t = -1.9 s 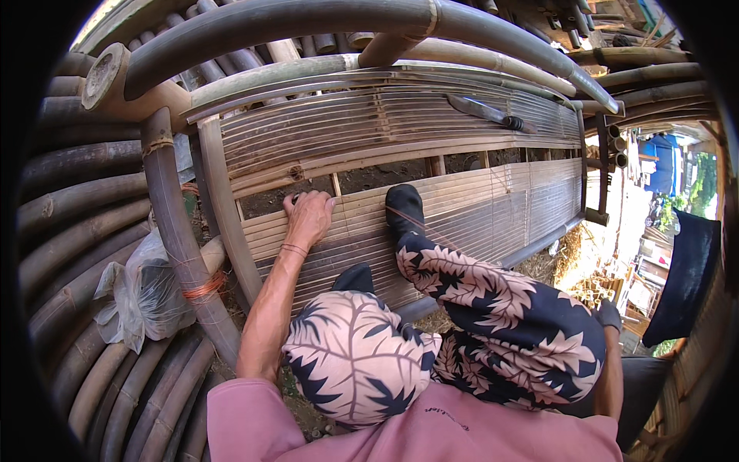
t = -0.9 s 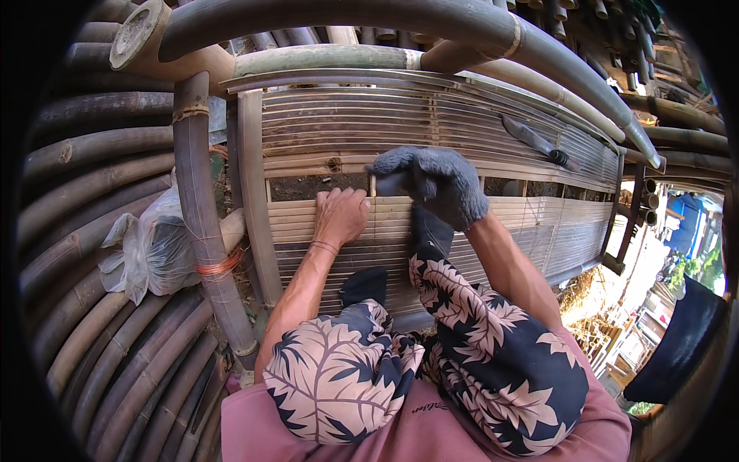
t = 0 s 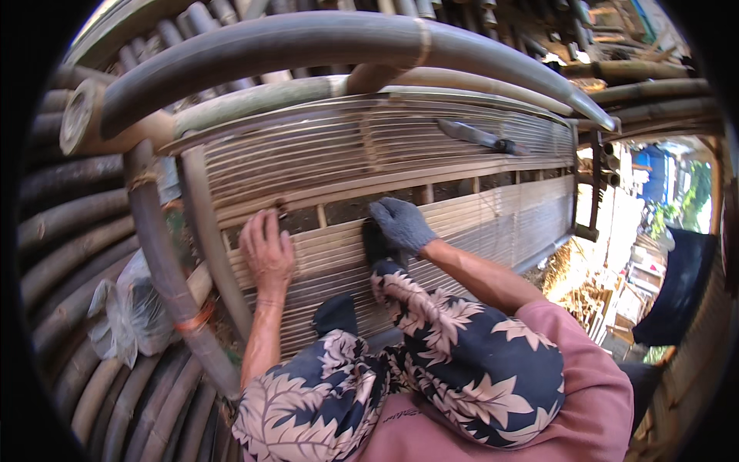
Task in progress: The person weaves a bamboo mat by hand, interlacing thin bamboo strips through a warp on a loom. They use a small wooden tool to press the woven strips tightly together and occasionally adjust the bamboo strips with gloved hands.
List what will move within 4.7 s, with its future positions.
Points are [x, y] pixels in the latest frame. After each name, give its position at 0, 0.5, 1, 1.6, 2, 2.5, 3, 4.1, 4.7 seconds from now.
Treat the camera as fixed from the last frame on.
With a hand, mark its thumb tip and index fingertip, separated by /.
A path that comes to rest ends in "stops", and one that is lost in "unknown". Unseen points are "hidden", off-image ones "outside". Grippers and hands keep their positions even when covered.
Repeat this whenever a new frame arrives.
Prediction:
thin binding wire: hidden hidden hidden [484, 210] [349, 210] [319, 220] [317, 232] [329, 234] [323, 226]
long thin bamboo strip: [416, 182] [454, 192] [421, 194] [402, 206] [384, 207] [430, 193] stops
left hand: [285, 233]/[274, 214] [276, 228]/[265, 223] [281, 229]/[278, 226] [365, 224]/[359, 209] [303, 222]/[297, 228] [311, 212]/[306, 217] [316, 235]/[320, 237] [318, 241]/[309, 213] [326, 249]/[315, 225]
right hand: [375, 206]/[378, 211] [401, 193]/[406, 197] [417, 182]/[415, 190] [583, 182]/[577, 169] [388, 191]/[396, 195] [329, 215]/[328, 214] [331, 239]/[327, 222] [349, 239]/[361, 216] [347, 187]/[349, 206]

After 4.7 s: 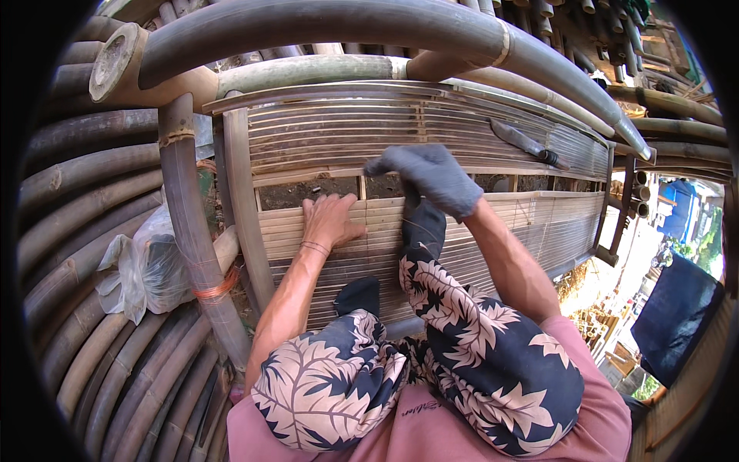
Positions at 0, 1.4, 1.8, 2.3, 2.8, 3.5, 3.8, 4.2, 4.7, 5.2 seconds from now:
thin binding wire: [367, 208] [521, 207] [535, 229] [529, 231] [491, 183] [533, 243] [521, 232] [514, 203] [521, 206] [529, 199]
left hand: [361, 230]/[352, 204] [390, 295]/[396, 286] [521, 233]/[534, 227] [472, 180]/[462, 176] [493, 182]/[481, 180] [514, 180]/[502, 174] [532, 175]/[516, 166] [512, 187]/[497, 184] [495, 197]/[479, 196] [497, 198]/[485, 193]
right hand: [399, 172]/[396, 192] [521, 227]/[526, 220] [526, 242]/[518, 248] [549, 185]/[547, 187] [503, 186]/[499, 181] [564, 344]/[561, 346] [549, 319]/[554, 313] [519, 213]/[524, 206] [530, 217]/[519, 220] [539, 205]/[533, 215]

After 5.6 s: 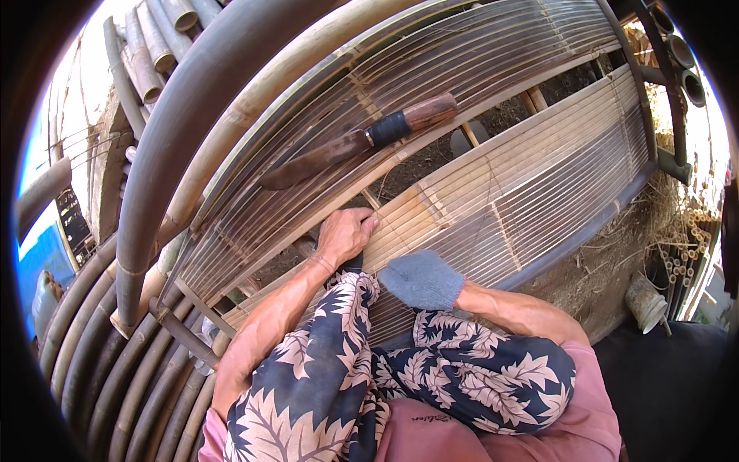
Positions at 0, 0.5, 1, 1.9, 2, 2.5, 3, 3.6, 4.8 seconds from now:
thin binding wire: [381, 243] [417, 223] [464, 269] [485, 214] [488, 232] [534, 220] [464, 151] [465, 148] [615, 214]
left hand: [377, 220]/[371, 217] [390, 231]/[402, 207] [405, 286]/[398, 281] [469, 202]/[494, 197] [470, 213]/[483, 209] [487, 158]/[490, 147] [447, 147]/[438, 151] [468, 153]/[462, 155] [499, 228]/[482, 222]
right hand: [392, 281]/[400, 278] [434, 253]/[439, 253] [610, 279]/[613, 277] [477, 220]/[464, 218] [482, 249]/[470, 246] [609, 250]/[605, 244] [503, 124]/[503, 127] [482, 154]/[479, 141] [682, 253]/[677, 259]

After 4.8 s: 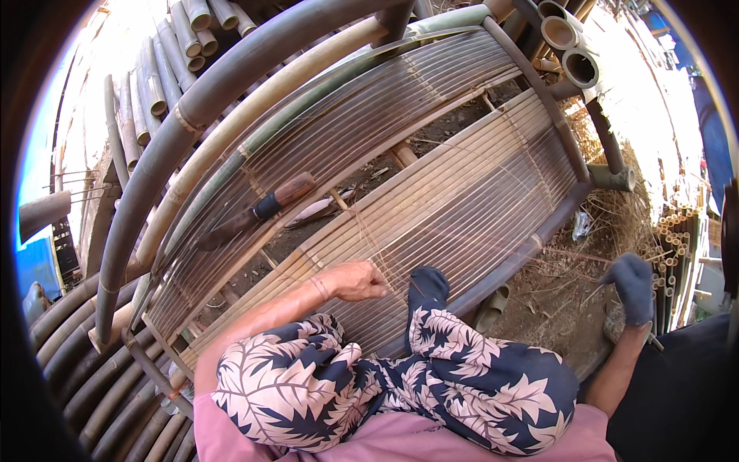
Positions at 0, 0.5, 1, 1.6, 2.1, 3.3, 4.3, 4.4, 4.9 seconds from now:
thin binding wire: [508, 248] [502, 211] [472, 189] [439, 244] [356, 240] [360, 208] [364, 228] [365, 227] [357, 210]
left hand: [379, 281]/[369, 278] [406, 154]/[415, 142] [423, 142]/[431, 129] outside [322, 261]/[306, 250] [357, 232]/[358, 212] [342, 225]/[336, 214] [342, 224]/[336, 219] [346, 230]/[349, 231]
right hand: [621, 265]/[618, 274] [603, 319]/[612, 315] [501, 275]/[501, 267] [470, 282]/[473, 269] [400, 214]/[409, 211] [375, 194]/[379, 190] [373, 227]/[382, 226] [372, 231]/[385, 233] [369, 176]/[382, 187]

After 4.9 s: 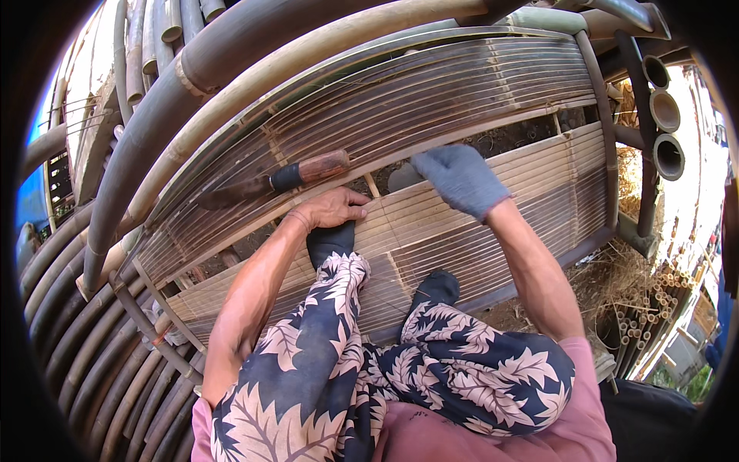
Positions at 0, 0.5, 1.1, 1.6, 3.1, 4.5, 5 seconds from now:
thin binding wire: [390, 202] [374, 224] [387, 222] [481, 237] [542, 180] [576, 181] [546, 235]
left hand: [369, 211]/[370, 210] [368, 213]/[362, 210] [360, 210]/[359, 191] [492, 166]/[495, 151] [514, 133]/[507, 132] [566, 152]/[565, 162] [532, 138]/[517, 145]
right hand: [415, 170]/[422, 182] [380, 241]/[391, 248] [406, 239]/[412, 244] [518, 304]/[516, 304] [598, 165]/[601, 160] [592, 197]/[591, 185] [613, 317]/[621, 319]

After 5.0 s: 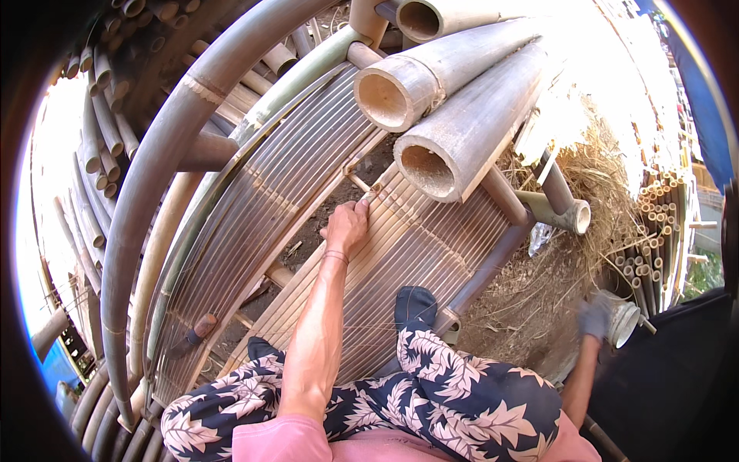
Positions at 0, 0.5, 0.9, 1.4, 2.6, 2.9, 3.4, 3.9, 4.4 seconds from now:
thin binding wire: [462, 260] [378, 201] [358, 213] [388, 202] hidden hidden hidden hidden hidden
thick grey bamboo tube: [476, 121] [476, 121] [476, 121] [476, 121] [510, 76] [510, 70] [514, 62] [496, 60] [496, 60]
grey bamboo tube with node: [439, 69] [439, 69] [439, 69] [439, 69] [487, 35] [487, 35] [487, 28] [469, 26] [469, 26]
pale bamboo tube: [456, 15] [456, 15] [456, 15] [456, 15] [456, 15] [460, 8] [444, 0] stops
split bamboo plank: [499, 156] hidden hidden hidden [531, 107] [528, 103] [544, 82] [517, 87] [517, 87]
left hand: [363, 200]/[361, 211] [370, 207]/[365, 211] [374, 209]/[370, 201] [370, 205]/[368, 201] [445, 61]/[402, 27] [474, 79]/[406, 43] [439, 57]/[387, 48] [322, 214]/[314, 203] [257, 284]/[248, 281]
right hand: [581, 304]/[592, 300] [388, 203]/[400, 199] [367, 226]/[365, 224] [394, 229]/[401, 227] [440, 168]/[462, 170] [440, 159]/[463, 161] [463, 132]/[477, 129] [567, 300]/[567, 301] [367, 160]/[367, 134]

